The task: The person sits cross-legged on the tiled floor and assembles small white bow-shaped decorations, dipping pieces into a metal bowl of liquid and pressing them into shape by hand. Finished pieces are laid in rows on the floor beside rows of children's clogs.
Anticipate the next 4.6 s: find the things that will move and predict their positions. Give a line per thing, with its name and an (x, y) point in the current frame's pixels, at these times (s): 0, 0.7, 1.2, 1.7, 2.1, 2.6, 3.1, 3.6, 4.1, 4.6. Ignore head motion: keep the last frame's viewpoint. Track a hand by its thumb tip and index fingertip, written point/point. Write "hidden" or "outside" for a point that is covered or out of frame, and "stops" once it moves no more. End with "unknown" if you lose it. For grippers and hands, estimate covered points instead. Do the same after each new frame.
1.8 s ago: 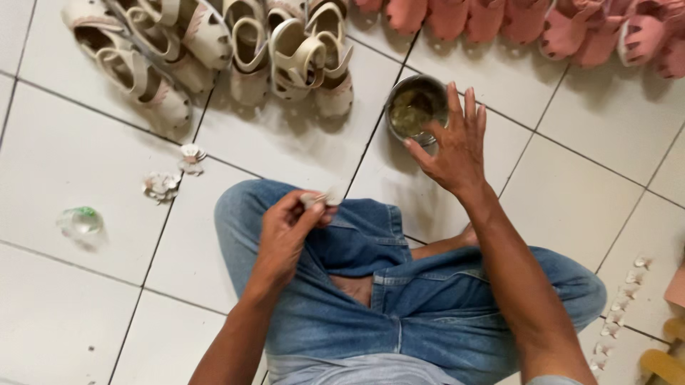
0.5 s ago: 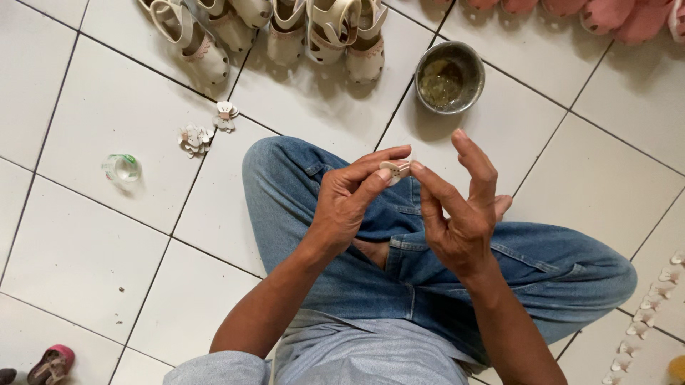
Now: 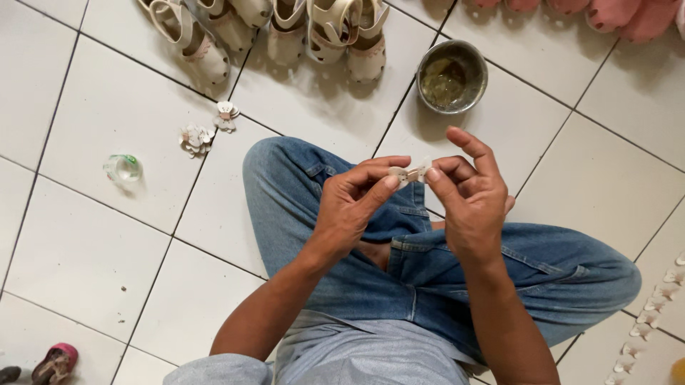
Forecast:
white bow decoration: (411, 173) (400, 164) (382, 158) (389, 152) (554, 203) outside outside outside hidden hidden
left hand: (393, 179)/(406, 175) (394, 172)/(404, 160) (375, 162)/(390, 153) (365, 162)/(380, 152) (372, 176)/(389, 171) (481, 198)/(491, 178) (482, 165)/(486, 155) (456, 156)/(460, 145) (421, 154)/(414, 177) (320, 139)/(329, 145)
right hand: (432, 172)/(452, 133) (420, 186)/(404, 170) (405, 197)/(388, 175) (400, 196)/(383, 171) (433, 184)/(454, 148) (583, 220)/(610, 208) (650, 225)/(677, 228) (662, 248)/(684, 244) (629, 260)/(628, 261) (590, 179)/(611, 171)

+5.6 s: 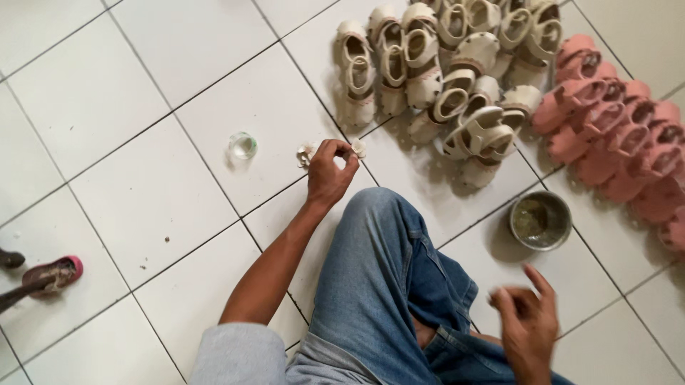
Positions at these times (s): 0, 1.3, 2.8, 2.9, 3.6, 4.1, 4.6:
white bow decoration: (356, 150) (357, 189) (424, 223) (428, 226) (484, 275) (481, 269) (483, 278)
white bow decoration: hidden (380, 261) (401, 261) stops
white bow decoration: hidden (380, 261) (401, 261) stops
left hand: (354, 157)/(349, 151) (355, 202)/(353, 181) (398, 217)/(406, 212) (402, 218)/(409, 218) (456, 264)/(473, 265) (456, 260)/(472, 260) (456, 266)/(466, 269)
right hand: (500, 291)/(526, 266) (390, 264)/(407, 230) (481, 237)/(501, 228) (483, 238)/(501, 232) (479, 299)/(481, 281) (481, 304)/(502, 285) (506, 294)/(523, 276)

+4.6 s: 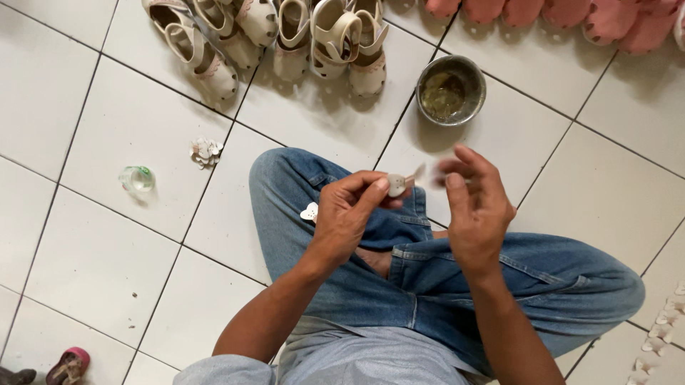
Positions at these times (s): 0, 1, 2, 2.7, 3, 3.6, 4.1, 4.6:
white bow decoration: (405, 182) (395, 170) (616, 341) outside outside outside stops
left hand: (384, 182)/(399, 179) (372, 175)/(386, 170) (509, 283)/(513, 289) (491, 279)/(498, 272) (490, 278)/(498, 271) (480, 279)/(493, 272) (496, 306)/(479, 310) (308, 213)/(317, 190)
right hand: (446, 181)/(453, 155) (406, 214)/(400, 191) (554, 317)/(583, 302) (563, 380)/(583, 384) (558, 369)/(579, 375) (565, 382)/outside (594, 368)/(606, 368) (523, 240)/(555, 213)

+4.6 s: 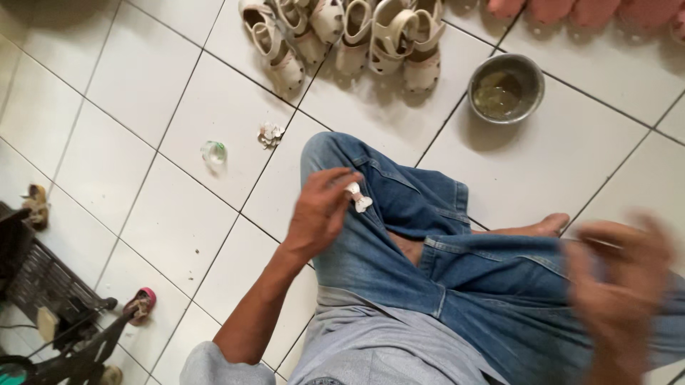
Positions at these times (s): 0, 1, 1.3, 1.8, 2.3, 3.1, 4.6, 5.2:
white bow decoration: (359, 197) (393, 184) (398, 187) (442, 176) (419, 198) (408, 187) (476, 200) (472, 191)
white bow decoration: (359, 197) (393, 184) (394, 185) (353, 192) (344, 187) stops
left hand: (348, 196)/(359, 175) (393, 198)/(388, 179) (385, 199)/(385, 189) (359, 206)/(351, 194) (403, 193)/(408, 187) (397, 184)/(408, 186) (460, 200)/(479, 196) (452, 192)/(471, 189)
right hand: (572, 252)/(614, 226) (408, 190)/(428, 155) (412, 193)/(431, 158) (465, 186)/(492, 152) (445, 197)/(458, 164) (481, 148)/(494, 142) (488, 220)/(486, 202) (473, 227)/(467, 205)

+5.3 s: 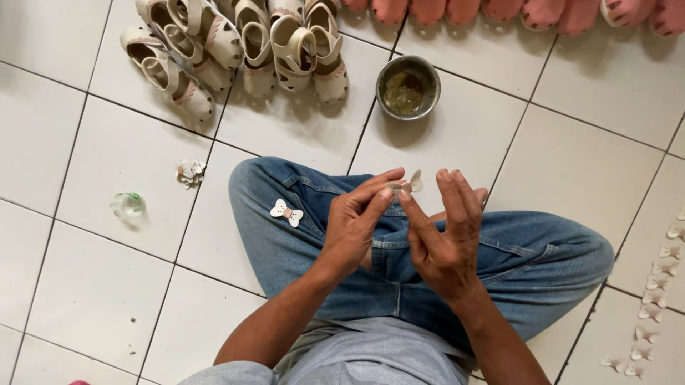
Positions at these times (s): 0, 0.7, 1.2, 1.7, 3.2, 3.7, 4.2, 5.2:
white bow decoration: (405, 186) (395, 176) (390, 174) (398, 188) (620, 354) hidden hidden hidden
white bow decoration: (287, 213) (287, 213) (287, 213) (287, 213) (287, 213) (287, 213) (287, 213) (342, 184)
left hand: (390, 192)/(405, 183) (375, 182)/(392, 172) (373, 179)/(389, 170) (369, 192)/(387, 182) (377, 198)/(379, 201) (407, 230)/(408, 247) (296, 211)/(281, 198) (332, 189)/(341, 188)
right hand: (414, 216)/(400, 195) (408, 218)/(394, 197) (398, 213)/(385, 189) (420, 217)/(440, 185) (589, 350)/(612, 350) unknown

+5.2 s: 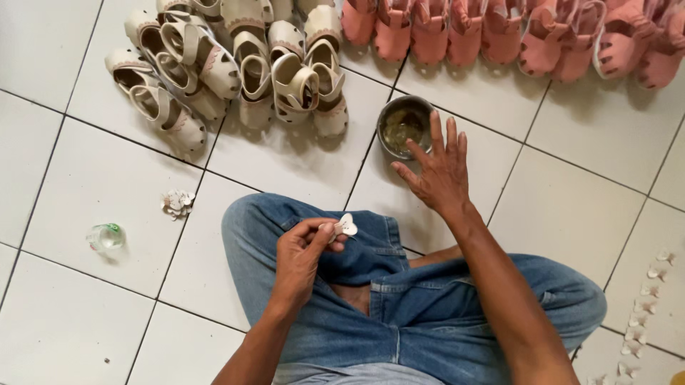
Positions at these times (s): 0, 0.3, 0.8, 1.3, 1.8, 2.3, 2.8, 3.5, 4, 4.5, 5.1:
white bow decoration: (341, 227) (331, 223) (371, 237) (378, 248) (383, 246) (384, 240) (379, 234) (453, 267) (582, 367) (589, 365) hidden
left hand: (328, 225)/(338, 223) (320, 224)/(329, 223) (359, 230)/(372, 223) (368, 239)/(379, 232) (370, 239)/(382, 232) (365, 231)/(376, 227) (360, 229)/(371, 224) (372, 239)/(384, 231) (328, 178)/(337, 171) (318, 173)/(326, 167) (318, 190)/(321, 195)
right hand: (395, 167)/(408, 142) (396, 165)/(409, 150) (387, 228)/(399, 191) (394, 248)/(385, 237) (403, 244)/(417, 211) (406, 247)/(399, 232) (393, 258)/(380, 242) (444, 261)/(463, 232) (562, 355)/(580, 355) (568, 357)/(593, 357) (561, 362)/(589, 360)

